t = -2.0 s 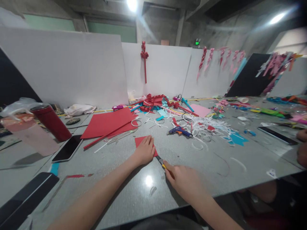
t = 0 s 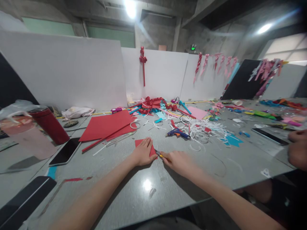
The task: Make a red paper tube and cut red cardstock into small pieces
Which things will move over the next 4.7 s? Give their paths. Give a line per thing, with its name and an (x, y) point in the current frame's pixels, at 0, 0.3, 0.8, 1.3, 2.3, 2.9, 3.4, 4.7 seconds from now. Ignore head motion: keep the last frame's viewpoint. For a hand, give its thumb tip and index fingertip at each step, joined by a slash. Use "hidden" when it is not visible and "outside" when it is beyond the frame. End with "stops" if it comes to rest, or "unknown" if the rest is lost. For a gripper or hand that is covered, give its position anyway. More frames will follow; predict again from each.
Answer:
small folded red cardstock: (146, 148) (145, 148) (145, 149) (146, 149) (147, 150) (146, 154) stops
yellow utility knife: (162, 156) (158, 150) (156, 146) (157, 146) (161, 135) stops
left hand: (158, 156)/(152, 141) (158, 156)/(152, 141) (158, 156)/(153, 141) (157, 156)/(151, 141) (150, 149)/(152, 140) (145, 147)/(148, 146) stops
right hand: (163, 158)/(163, 156) (161, 152)/(160, 150) (158, 146)/(158, 146) (158, 146)/(158, 145) (153, 145)/(149, 141) (148, 144)/(149, 137) (151, 141)/(150, 140) (153, 135)/(150, 135)

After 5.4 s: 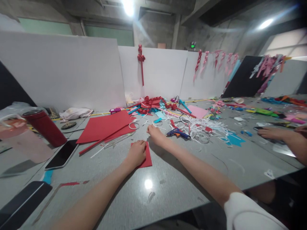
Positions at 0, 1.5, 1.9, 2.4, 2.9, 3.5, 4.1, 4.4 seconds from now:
yellow utility knife: (156, 134) (160, 135) (169, 132) (170, 134) (163, 145) (164, 143) (163, 144) (161, 141)
left hand: (143, 149)/(147, 149) (148, 150)/(151, 142) (155, 143)/(155, 137) (155, 140)/(156, 135) (150, 140)/(154, 137) stops
right hand: (150, 133)/(148, 133) (162, 137)/(163, 138) (169, 134)/(170, 136) (170, 135)/(172, 136) (169, 150)/(164, 146) (168, 148)/(165, 146) (167, 149)/(165, 147) (166, 145)/(164, 145)

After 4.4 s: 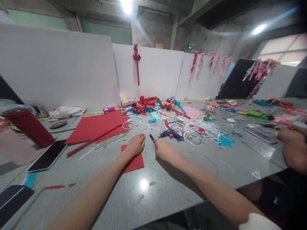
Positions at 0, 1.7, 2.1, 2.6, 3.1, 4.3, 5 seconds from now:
yellow utility knife: (154, 141) (154, 140) (155, 140) (155, 139) (155, 139) (145, 140) (144, 138)
left hand: (143, 141)/(147, 137) (143, 141)/(147, 137) (143, 141)/(147, 137) (143, 141)/(147, 138) (142, 140)/(145, 138) (137, 139)/(138, 137) (137, 139)/(138, 137)
right hand: (158, 146)/(156, 145) (156, 147)/(156, 146) (157, 149)/(156, 148) (157, 148)/(157, 147) (157, 147)/(157, 145) (146, 141)/(147, 143) (147, 143)/(146, 142)

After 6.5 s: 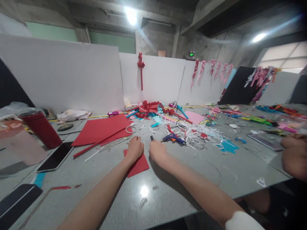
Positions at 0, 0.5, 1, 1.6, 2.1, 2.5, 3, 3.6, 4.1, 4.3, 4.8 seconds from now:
small folded red cardstock: (137, 162) (137, 162) (137, 162) (137, 162) (137, 162) (137, 162) (137, 162) (136, 161) (138, 167) (138, 167) (143, 162)
yellow utility knife: (153, 141) (150, 139) (155, 147) (150, 145) (147, 143) (148, 144) (149, 145) (163, 147) (161, 148) (162, 147) (162, 146)
left hand: (140, 143)/(142, 141) (135, 140)/(138, 137) (133, 139)/(137, 136) (136, 137)/(138, 134) (144, 137)/(141, 138) (141, 135)/(139, 139) (132, 131)/(133, 136) (139, 148)/(134, 145) (140, 160)/(130, 156) (139, 161)/(130, 152) (141, 151)/(136, 155)
right hand: (153, 146)/(152, 146) (150, 147)/(148, 146) (142, 152)/(141, 148) (152, 147)/(154, 144) (148, 146)/(148, 144) (150, 147)/(150, 145) (151, 147)/(151, 146) (163, 149)/(163, 149) (160, 150)/(161, 153) (160, 148)/(161, 152) (159, 146)/(160, 152)

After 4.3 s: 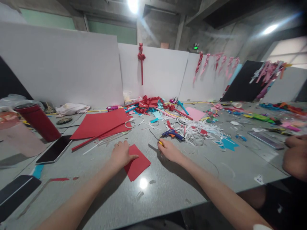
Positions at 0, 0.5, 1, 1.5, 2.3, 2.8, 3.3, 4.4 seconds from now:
small folded red cardstock: (136, 162) (141, 157) (145, 144) (148, 144) (148, 144) (147, 143) (145, 136) (144, 143)
yellow utility knife: (161, 143) (161, 141) (166, 137) (169, 137) (171, 137) (170, 137) (171, 138) (155, 160)
left hand: (137, 156)/(129, 147) (139, 146)/(134, 150) (135, 139)/(137, 139) (137, 142)/(139, 142) (138, 143)/(139, 146) (138, 143)/(140, 144) (138, 140)/(136, 146) (145, 146)/(145, 148)
right hand: (159, 144)/(159, 148) (157, 142)/(158, 148) (157, 141)/(164, 141) (160, 137)/(166, 140) (162, 135)/(168, 138) (160, 138)/(167, 140) (159, 137)/(168, 140) (154, 154)/(149, 157)

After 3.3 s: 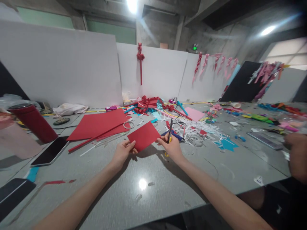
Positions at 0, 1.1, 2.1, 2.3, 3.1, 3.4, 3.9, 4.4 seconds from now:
small folded red cardstock: (144, 137) (143, 144) (141, 145) (142, 144) (147, 150) stops
yellow utility knife: (170, 139) (154, 161) (153, 162) (158, 152) (165, 142) stops
left hand: (137, 141)/(135, 147) (144, 147)/(144, 149) (141, 144)/(141, 151) (139, 145)/(139, 151) (141, 149)/(144, 149) (141, 149)/(144, 150) stops
right hand: (158, 138)/(167, 141) (153, 155)/(148, 159) (149, 158)/(144, 161) (151, 152)/(153, 154) (152, 147)/(162, 147) (153, 146)/(162, 147) stops

